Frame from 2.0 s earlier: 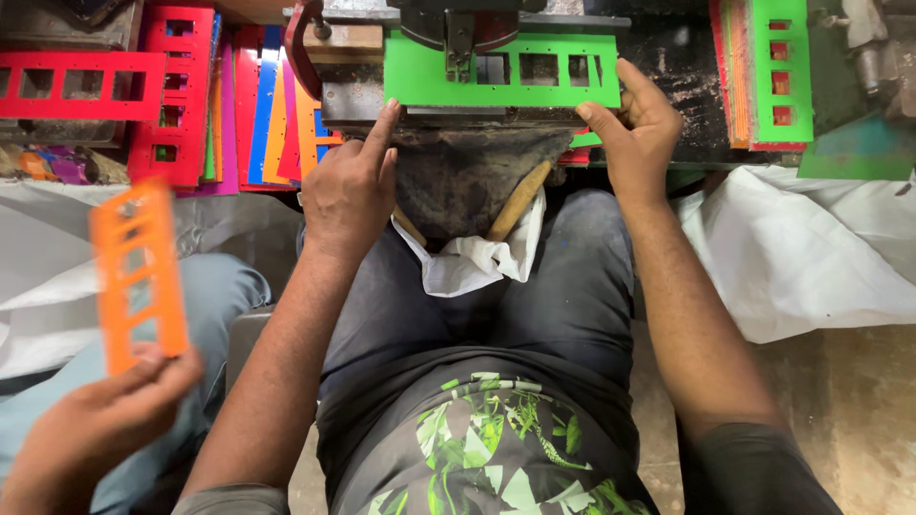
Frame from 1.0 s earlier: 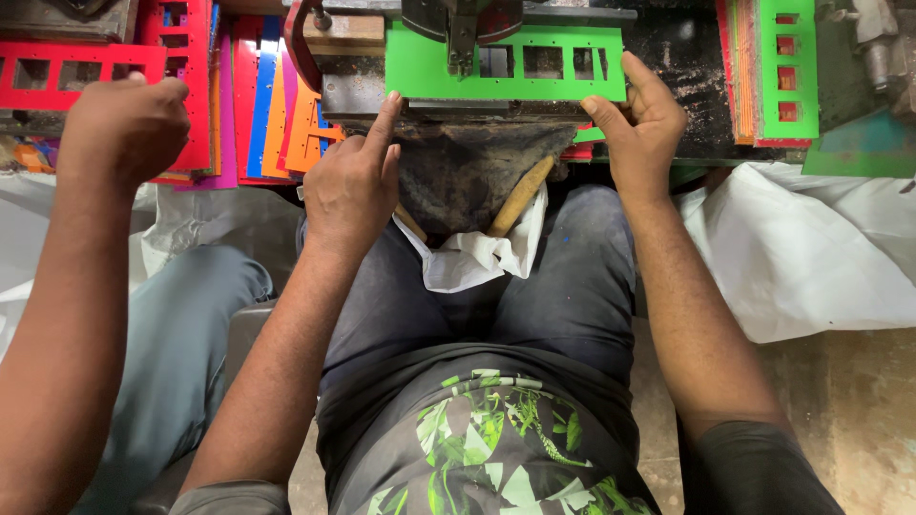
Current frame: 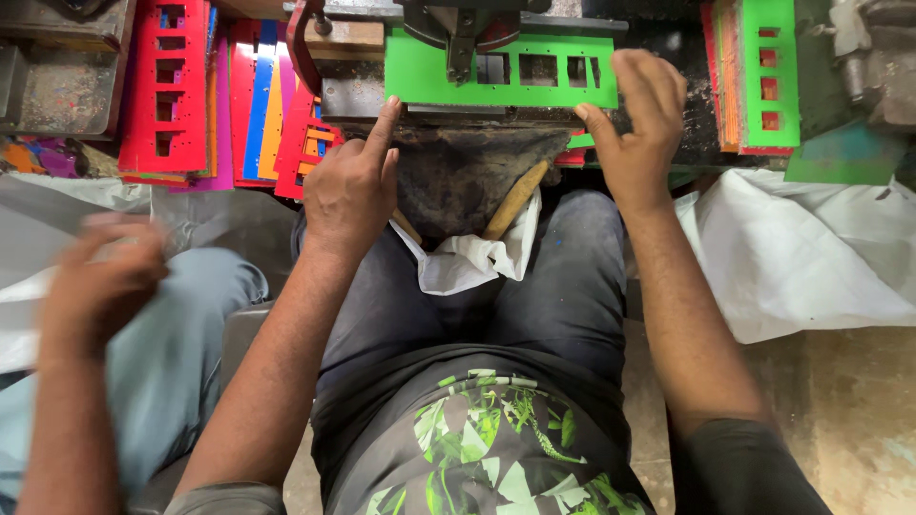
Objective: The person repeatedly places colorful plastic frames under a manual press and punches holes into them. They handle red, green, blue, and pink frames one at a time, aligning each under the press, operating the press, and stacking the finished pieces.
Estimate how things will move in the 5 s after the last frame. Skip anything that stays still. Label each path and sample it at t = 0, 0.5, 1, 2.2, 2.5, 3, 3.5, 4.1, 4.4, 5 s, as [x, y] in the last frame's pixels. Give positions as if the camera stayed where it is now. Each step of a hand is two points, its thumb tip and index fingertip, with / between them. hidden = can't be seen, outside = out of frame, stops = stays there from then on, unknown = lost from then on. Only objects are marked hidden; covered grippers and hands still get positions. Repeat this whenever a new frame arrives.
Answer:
green plastic frame: [501, 69] [489, 73] [489, 69] [491, 68] [492, 70] [704, 123] [777, 50] [779, 65] stops
green plastic frame: [581, 140] [581, 140] [581, 140] [581, 140] [581, 140] [581, 140] [581, 140] [600, 66] [627, 53] [703, 171]
left hand: [393, 157]/[393, 96] [389, 156]/[391, 100] [383, 151]/[373, 120] [394, 159]/[376, 157] [394, 160]/[377, 156] [381, 153]/[365, 157] [378, 152]/[365, 155] [378, 153]/[365, 153] [379, 156]/[365, 155] [528, 197]/[531, 190]
right hand: [581, 108]/[612, 63] [573, 118]/[573, 82] [575, 115]/[575, 82] [578, 112]/[575, 80] [576, 113]/[573, 82] [730, 211]/[741, 189] [749, 96]/[764, 110] [590, 119]/[611, 138] [644, 98]/[659, 104] [794, 121]/[781, 123]

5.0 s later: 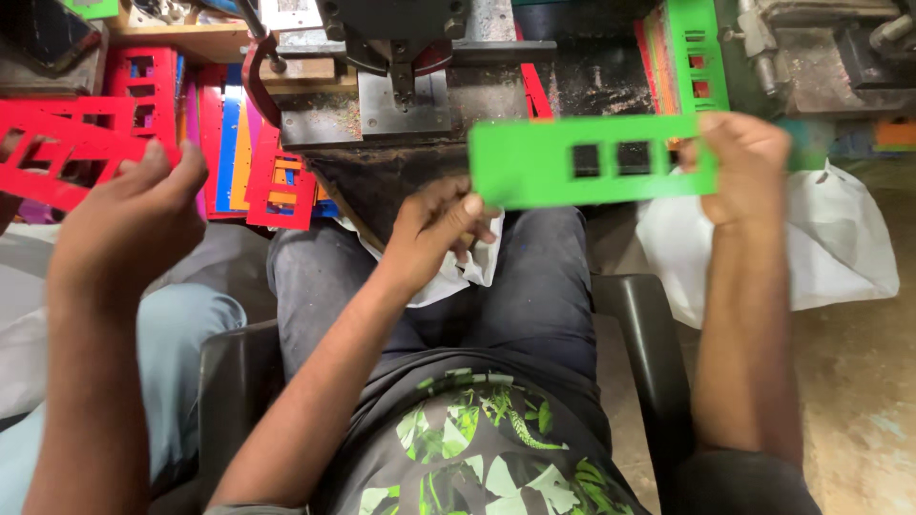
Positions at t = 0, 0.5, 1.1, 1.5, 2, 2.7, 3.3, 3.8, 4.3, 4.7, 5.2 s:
green plastic frame: [594, 159] [560, 138] [539, 96] [515, 92] [506, 90] [494, 85] [428, 88] [424, 84] stops
left hand: [473, 201]/[478, 196] [445, 133]/[461, 149] [446, 233]/[438, 220] [390, 255]/[382, 246] [388, 256]/[380, 250] [423, 189]/[407, 118] [360, 186]/[347, 122] stops
right hand: [710, 116]/[700, 119] [620, 160]/[626, 127] [589, 126]/[610, 93] [580, 120]/[600, 89] [579, 120]/[597, 92] [567, 120]/[587, 93] [507, 120]/[530, 95] stops

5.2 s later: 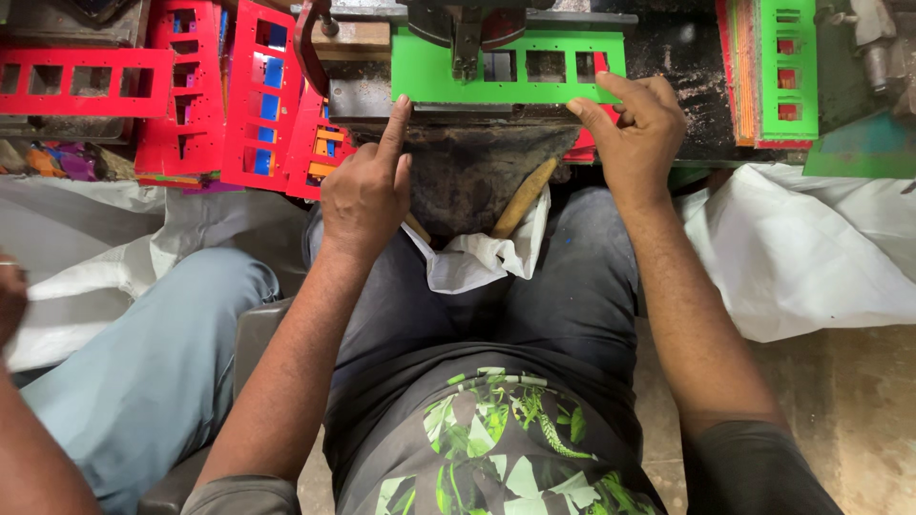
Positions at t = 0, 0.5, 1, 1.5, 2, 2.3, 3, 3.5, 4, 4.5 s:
green plastic frame: [508, 67] [507, 66] [504, 67] [513, 48] outside outside outside outside [819, 16] outside
left hand: [408, 164]/[402, 99] [406, 163]/[403, 99] [405, 162]/[401, 98] [407, 159]/[403, 98] [409, 152]/[404, 90] [409, 151]/[401, 86] [409, 153]/[401, 87] [410, 153]/[402, 89] [376, 136]/[364, 97] [377, 143]/[365, 103]
right hand: [573, 104]/[597, 78] [572, 105]/[597, 78] [575, 107]/[595, 78] [586, 108]/[588, 79] [594, 102]/[591, 71] [593, 99]/[591, 68] [595, 100]/[590, 70] [596, 98]/[590, 72] [779, 170]/[795, 150] [757, 82]/[782, 76]

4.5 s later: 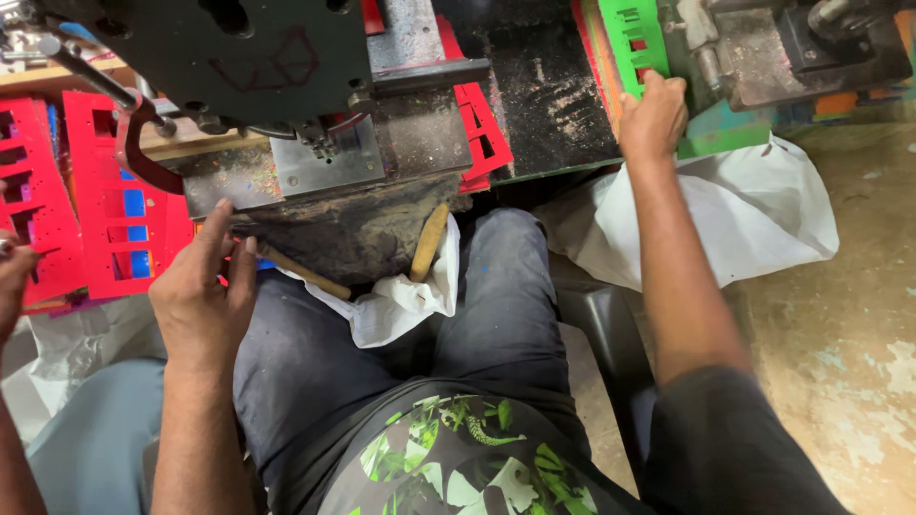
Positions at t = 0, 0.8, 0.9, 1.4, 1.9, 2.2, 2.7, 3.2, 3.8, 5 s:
green plastic frame: [634, 37] [617, 71] stops
red plastic frame: [481, 126] [569, 61] [606, 148] [464, 234] [475, 129] [456, 121] [442, 127] [444, 125] [445, 124] [363, 141]
left hand: [249, 240]/[222, 205] [366, 281]/[337, 233] [415, 292]/[376, 224] [382, 241]/[388, 223] [376, 264]/[364, 244] [360, 266]/[334, 228] [366, 250]/[327, 182] [374, 244]/[340, 174] [373, 241]/[340, 173] [288, 247]/[253, 193]
right hand: [617, 91]/[637, 83] [591, 138]/[590, 127] [595, 158]/[594, 141] [578, 240]/[569, 192] [560, 162]/[563, 141] [546, 145]/[548, 108] [525, 144]/[537, 87] [530, 140]/[547, 85] [532, 139]/[550, 84] [455, 154]/[475, 112]

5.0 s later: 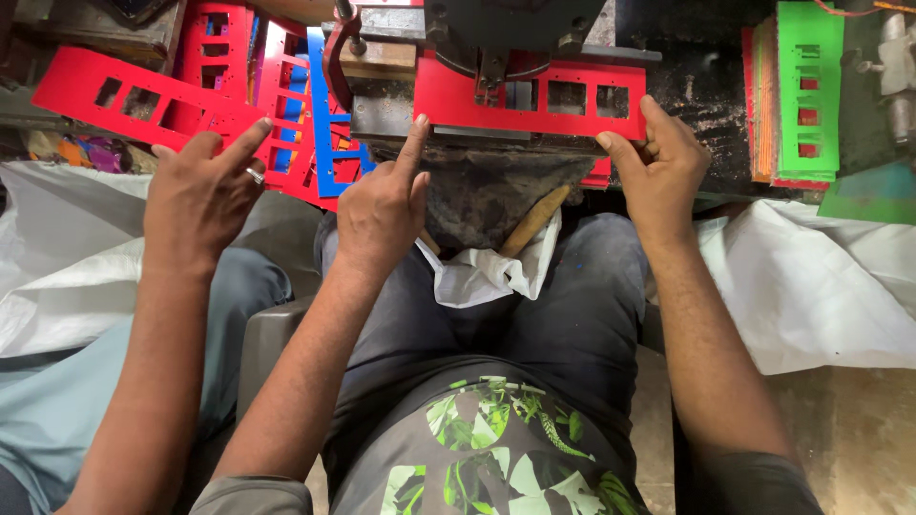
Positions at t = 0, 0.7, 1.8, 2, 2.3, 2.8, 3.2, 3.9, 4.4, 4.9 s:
red plastic frame: [530, 96] [502, 111] [503, 113] [513, 108] [524, 112] [535, 121] [532, 115] [560, 79] [556, 64] [569, 65]
left hand: [426, 179]/[421, 117] [422, 180]/[416, 118] [421, 185]/[413, 123] [438, 201]/[431, 149] outside [191, 221]/[176, 219] [204, 137]/[200, 146] [412, 159]/[401, 124] [416, 126]/[410, 107] [422, 122]/[418, 103]
right hand: [604, 135]/[639, 98] [607, 141]/[636, 107] [607, 138]/[632, 104] [604, 141]/[621, 113] [605, 144]/[620, 116] [604, 141]/[608, 121] [604, 149]/[613, 118] [610, 139]/[614, 107] stops

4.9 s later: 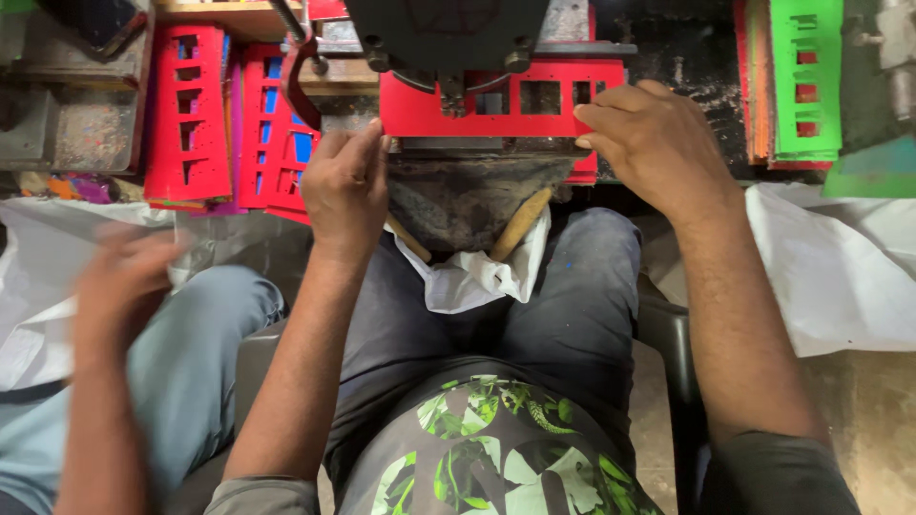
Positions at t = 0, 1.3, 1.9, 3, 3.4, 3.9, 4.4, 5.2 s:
red plastic frame: [502, 97] [833, 74] [814, 78] stops
red plastic frame: [584, 166] [584, 166] [591, 108] [616, 174] [606, 125] [590, 105] [586, 105] [571, 105]
left hand: [386, 141]/[379, 124] [429, 262]/[427, 240] [438, 285]/[438, 264] [524, 187]/[533, 194] [486, 168]/[485, 188] [487, 205]/[469, 135] [486, 206]/[465, 135] [471, 203]/[452, 134]
right hand: [580, 144]/[581, 113] [759, 99]/[769, 86] [592, 143]/[611, 137] [738, 227]/[746, 176] [690, 169]/[702, 135] [670, 141]/[696, 95] [661, 138]/[692, 88] [648, 139]/[677, 95]

